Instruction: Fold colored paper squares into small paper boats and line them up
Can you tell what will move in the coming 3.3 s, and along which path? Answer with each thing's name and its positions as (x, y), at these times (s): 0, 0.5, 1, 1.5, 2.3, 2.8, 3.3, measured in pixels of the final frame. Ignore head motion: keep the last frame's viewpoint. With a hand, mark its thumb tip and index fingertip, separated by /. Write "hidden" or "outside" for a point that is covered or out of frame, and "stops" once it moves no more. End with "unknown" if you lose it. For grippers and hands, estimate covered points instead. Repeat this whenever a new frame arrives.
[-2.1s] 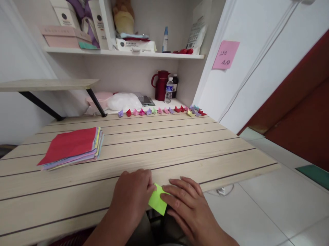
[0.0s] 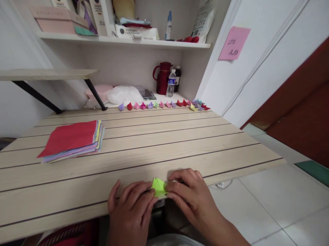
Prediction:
left hand: (151, 197)/(157, 194) (150, 199)/(158, 193) (154, 191)/(154, 195) (151, 190)/(149, 192) (141, 215)/(160, 194) (144, 219)/(159, 194) (143, 220)/(152, 193)
right hand: (170, 190)/(165, 190) (169, 189)/(166, 192) (165, 183)/(168, 188) (168, 183)/(167, 183) (170, 188)/(154, 185) (176, 209)/(160, 192) (173, 205)/(157, 192)

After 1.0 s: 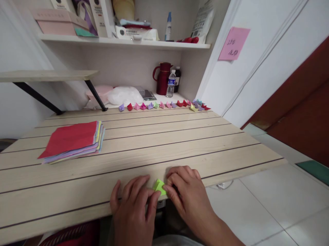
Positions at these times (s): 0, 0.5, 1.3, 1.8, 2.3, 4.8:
lime green folded paper: (160, 187) (160, 188) (161, 185) (159, 185) (156, 188) (148, 233)
left hand: (154, 192)/(154, 196) (152, 191)/(150, 193) (142, 216)/(160, 195) (145, 220)/(160, 195) (144, 221)/(153, 194) unknown
right hand: (166, 184)/(169, 189) (169, 184)/(167, 184) (170, 188)/(155, 186) (177, 210)/(161, 193) (174, 206)/(158, 193) (161, 232)/(158, 239)

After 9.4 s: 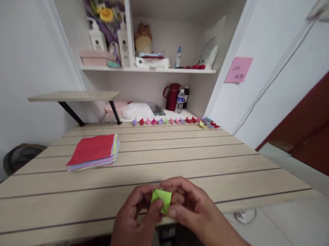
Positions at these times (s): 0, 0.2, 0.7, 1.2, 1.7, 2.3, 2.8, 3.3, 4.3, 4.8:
lime green folded paper: (161, 200) (154, 152) (159, 144) (151, 145) (156, 146) (156, 144) (155, 147) (158, 145) (160, 142) (165, 139)
left hand: (164, 200)/(158, 195) (159, 151)/(153, 151) (153, 142)/(152, 144) (155, 144)/(151, 151) (157, 144)/(155, 154) (157, 144)/(155, 145) (157, 145)/(155, 151) (157, 146)/(157, 147) (162, 152)/(155, 140) (159, 146)/(160, 145)
right hand: (172, 207)/(162, 191) (154, 157)/(157, 151) (159, 146)/(164, 147) (156, 144)/(156, 153) (152, 151)/(160, 158) (154, 149)/(161, 157) (155, 151)/(164, 160) (159, 147)/(159, 148) (164, 140)/(166, 141) (166, 137)/(166, 140)

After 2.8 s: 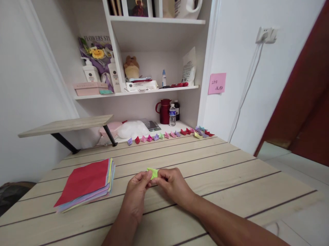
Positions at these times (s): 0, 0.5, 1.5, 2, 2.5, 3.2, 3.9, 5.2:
lime green folded paper: (153, 174) (155, 171) (157, 167) (161, 164) (156, 168) (161, 161) (154, 172) (155, 167)
left hand: (154, 172)/(154, 178) (154, 173)/(155, 173) (161, 179)/(152, 166) (156, 173)/(158, 171) (156, 170)/(161, 183) (149, 168)/(156, 172) (151, 169)/(147, 182) (152, 169)/(149, 183)
right hand: (153, 179)/(164, 188) (157, 173)/(156, 174) (161, 165)/(162, 166) (163, 162)/(163, 164) (159, 166)/(160, 167) (162, 160)/(164, 163) (161, 169)/(157, 172) (162, 172)/(155, 161)

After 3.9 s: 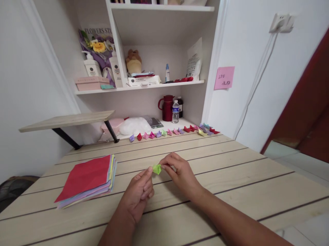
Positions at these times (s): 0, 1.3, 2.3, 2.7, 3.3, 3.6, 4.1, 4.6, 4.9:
left hand: (154, 166)/(149, 180) (154, 166)/(151, 180) (156, 166)/(154, 180) (155, 165)/(155, 175) (162, 170)/(157, 161) (153, 164)/(153, 167) (157, 167)/(159, 168) stops
right hand: (164, 166)/(160, 169) (165, 170)/(157, 158) (166, 168)/(161, 166) (162, 166)/(161, 170) (164, 165)/(163, 167) (165, 162)/(164, 165) (161, 166)/(158, 162) (164, 170)/(157, 158) (167, 169)/(157, 158)

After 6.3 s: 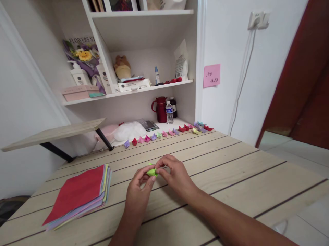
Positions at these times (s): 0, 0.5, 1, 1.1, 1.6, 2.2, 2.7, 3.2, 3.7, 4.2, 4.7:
lime green folded paper: (152, 172) (152, 170) (152, 172) (152, 173) (153, 173) (153, 175) (152, 174) (155, 175) (154, 175) (154, 174) (158, 182)
left hand: (157, 176)/(153, 168) (153, 172)/(144, 168) (152, 172)/(147, 174) (152, 172)/(147, 174) (151, 173)/(147, 175) (151, 173)/(147, 175) (151, 173)/(147, 175) (154, 176)/(149, 174) (155, 176)/(151, 172) (156, 177)/(152, 171) (157, 178)/(156, 176)

